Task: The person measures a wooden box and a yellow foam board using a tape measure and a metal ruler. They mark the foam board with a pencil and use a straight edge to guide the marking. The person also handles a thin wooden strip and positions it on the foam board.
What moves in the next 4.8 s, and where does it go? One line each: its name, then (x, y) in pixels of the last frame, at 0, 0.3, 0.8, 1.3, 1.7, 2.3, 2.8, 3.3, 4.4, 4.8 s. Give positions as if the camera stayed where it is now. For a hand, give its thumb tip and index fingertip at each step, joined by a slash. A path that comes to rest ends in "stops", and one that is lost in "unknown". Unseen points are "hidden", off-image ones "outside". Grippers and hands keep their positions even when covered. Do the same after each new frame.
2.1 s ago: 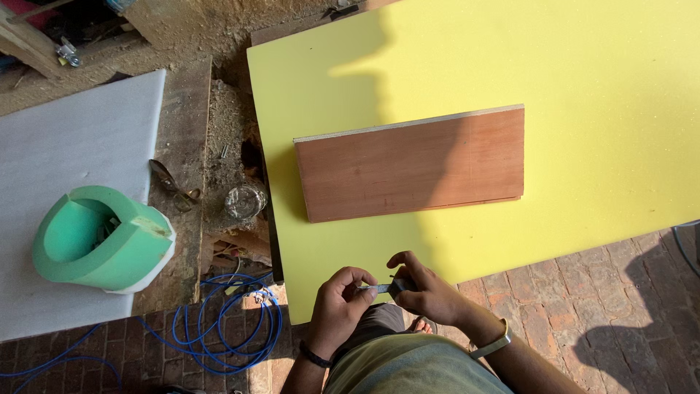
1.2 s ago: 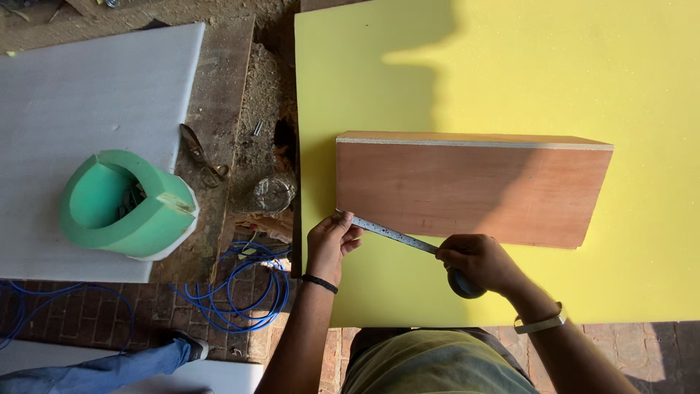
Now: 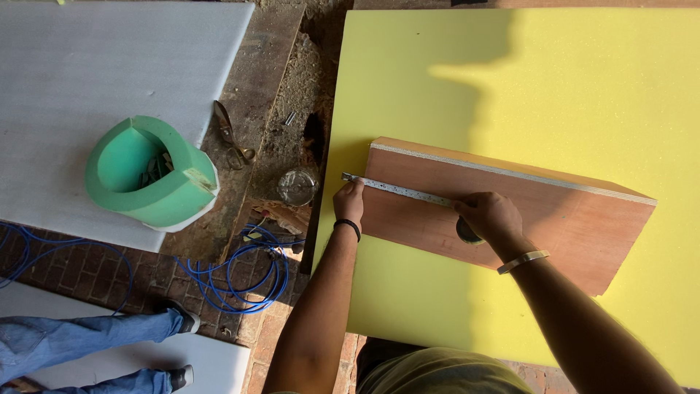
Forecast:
tape measure: (469, 229) (512, 247) (658, 276) (650, 273) (655, 277) (666, 281) (655, 279) (642, 276) (641, 288) (587, 319)
left hand: (362, 174)/(367, 183) (359, 176)/(361, 176) (350, 175)/(351, 174) (347, 174)/(347, 175) (349, 175)/(349, 177) (353, 176)/(352, 176) (356, 174)/(356, 175) (354, 178)/(352, 179) (361, 180)/(362, 180) (348, 166)/(353, 173)
right hand: (454, 203)/(461, 208) (490, 224)/(502, 228) (635, 248)/(642, 253) (628, 244)/(634, 251) (630, 246)/(638, 254) (637, 249)/(650, 262) (632, 246)/(646, 261) (632, 243)/(638, 253) (612, 258)/(625, 248) (574, 283)/(559, 286)

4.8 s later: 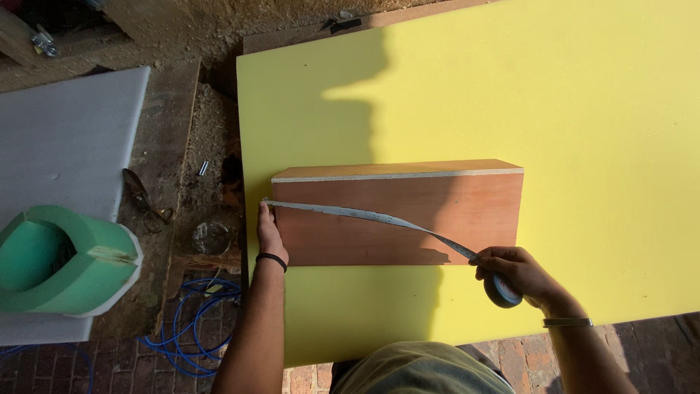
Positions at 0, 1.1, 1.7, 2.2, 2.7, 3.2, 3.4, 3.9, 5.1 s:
tape measure: (501, 289) (472, 299) (454, 295) (519, 333) (418, 365) (407, 359) (413, 353) (415, 351) (411, 360)
L-shaped plywood box piece: (398, 214) (410, 229) (469, 227) (474, 209) (440, 249) (423, 262) (429, 258) (434, 243) (435, 249)
left hand: (262, 203)/(274, 207) (292, 213)/(289, 199) (331, 203)/(318, 209) (299, 271)/(304, 249) (297, 311)/(302, 298) (310, 292)/(289, 258) (305, 297)/(299, 267) (360, 203)/(348, 205) (385, 214)/(365, 232)
right hand: (483, 259)/(473, 265) (462, 267)/(449, 270) (452, 265)/(440, 270) (497, 292)/(479, 301) (405, 326)/(392, 330) (402, 324)/(387, 326) (409, 318)/(393, 321) stops

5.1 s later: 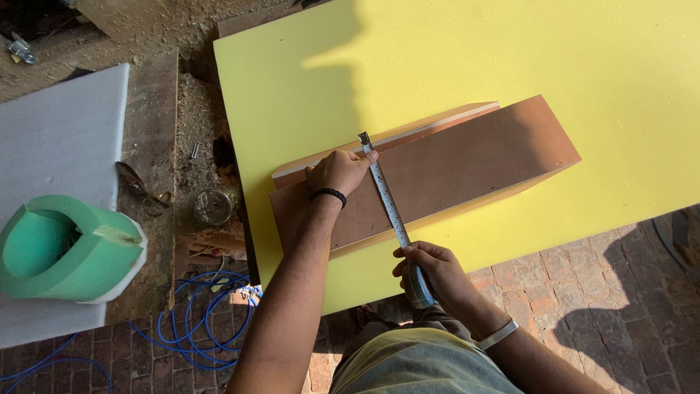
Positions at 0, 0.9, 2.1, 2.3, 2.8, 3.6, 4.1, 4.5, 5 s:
tape measure: (417, 285) (418, 272) (410, 296) (409, 288) (412, 286) (417, 288) (429, 277) (438, 214) (456, 197)
L-shaped plywood box piece: (427, 181) (413, 189) (411, 186) (411, 186) (412, 184) (414, 186) (369, 169) (343, 169) (346, 169)
left hand: (375, 155)/(359, 178) (358, 146)/(347, 140) (357, 147)/(347, 141) (356, 147)/(346, 141) (358, 147)/(346, 140) (361, 157)/(348, 167) (290, 164)/(281, 170) (271, 186)/(284, 193) (260, 208)/(271, 212)
right hand: (411, 247)/(397, 255) (411, 241)/(402, 252) (404, 268)/(400, 282) (401, 263)/(402, 278) (401, 260)/(403, 274) (406, 263)/(403, 278) (419, 250)/(411, 258) (421, 191)/(418, 199) (438, 179)/(436, 187)

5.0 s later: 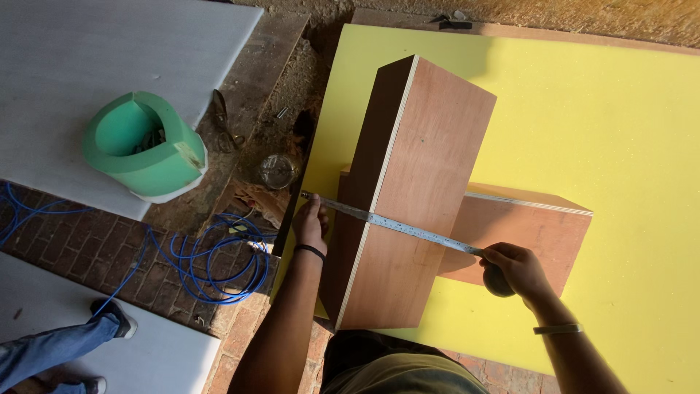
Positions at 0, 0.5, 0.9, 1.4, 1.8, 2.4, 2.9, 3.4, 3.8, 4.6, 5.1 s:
tape measure: (499, 279) (536, 212) (536, 213) (531, 212) (520, 209) (502, 199) (496, 199) (501, 200) (502, 197) (500, 198) (495, 198)
left hand: (315, 193)/(321, 200) (359, 135)/(363, 139) (368, 140)/(369, 147) (367, 143)/(373, 148) (366, 142)/(371, 148) (363, 139)/(369, 146) (355, 138)/(357, 144) (355, 143)/(360, 147) (367, 141)/(369, 151) (366, 141)/(355, 148) (367, 132)/(354, 135)
right hand: (489, 251)/(483, 257) (542, 185)/(535, 196) (546, 186)/(540, 197) (540, 186)/(536, 201) (530, 187)/(526, 200) (504, 178)/(506, 183) (488, 176)/(492, 183) (500, 178)/(498, 187) (511, 180)/(514, 186) (505, 179)/(506, 186) (494, 175)/(495, 182)

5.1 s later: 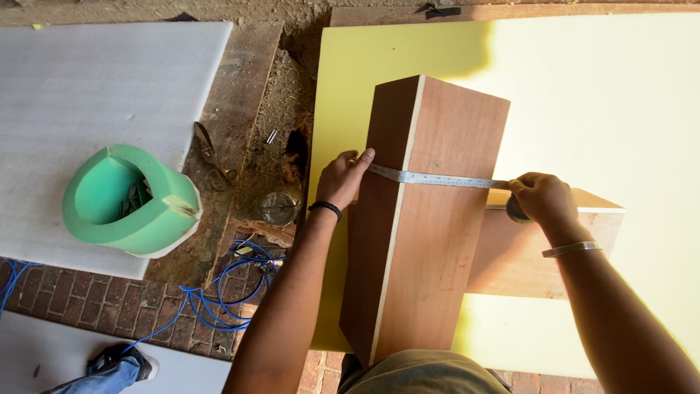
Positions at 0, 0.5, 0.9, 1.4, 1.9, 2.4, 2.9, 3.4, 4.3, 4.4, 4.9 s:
tape measure: (518, 209) (518, 209) (513, 203) (545, 196) stops
left hand: (370, 155)/(354, 156) (408, 173)/(345, 139) (413, 175)/(403, 143) (405, 177)/(421, 163) (403, 179)/(418, 163) (402, 178)/(418, 164) (403, 178)/(420, 165) (403, 178)/(420, 168) stops

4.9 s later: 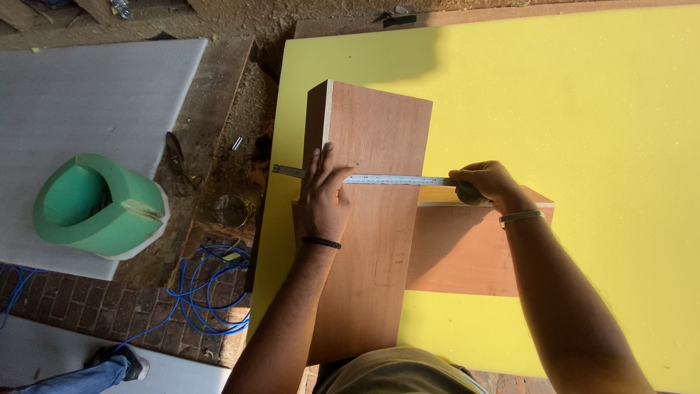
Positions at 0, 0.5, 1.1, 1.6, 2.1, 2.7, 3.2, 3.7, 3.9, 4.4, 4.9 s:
tape measure: (471, 193) (455, 218) (411, 274) (410, 302) (377, 304) (552, 303) (555, 304) outside outside (570, 317) (383, 292)
L-shaped plywood box piece: (364, 221) (365, 221) (361, 218) (369, 221) (439, 218) (430, 234) (418, 242) (674, 209) outside outside outside
L-shaped plywood box piece: (462, 247) (462, 247) (462, 247) (462, 247) (462, 247) (462, 247) (300, 194) (473, 145) (584, 145) (644, 209) (644, 209)
left hand: (338, 179)/(351, 171) (341, 177)/(351, 167) (296, 261)/(282, 243) (301, 265)/(309, 264) (336, 175)/(333, 163) (320, 225)/(307, 224) (288, 212)/(286, 207) (473, 175)/(466, 176) (596, 182)/(587, 179) (516, 267)/(514, 270) (376, 269)/(388, 272)
right hand: (453, 172)/(453, 179) (428, 205)/(426, 195) (396, 242)/(392, 257) (402, 268)/(411, 264) (381, 266)/(378, 279) (551, 267)/(594, 271) (533, 268)/(537, 261) outside outside (560, 272)/(556, 260) (402, 287)/(406, 261)

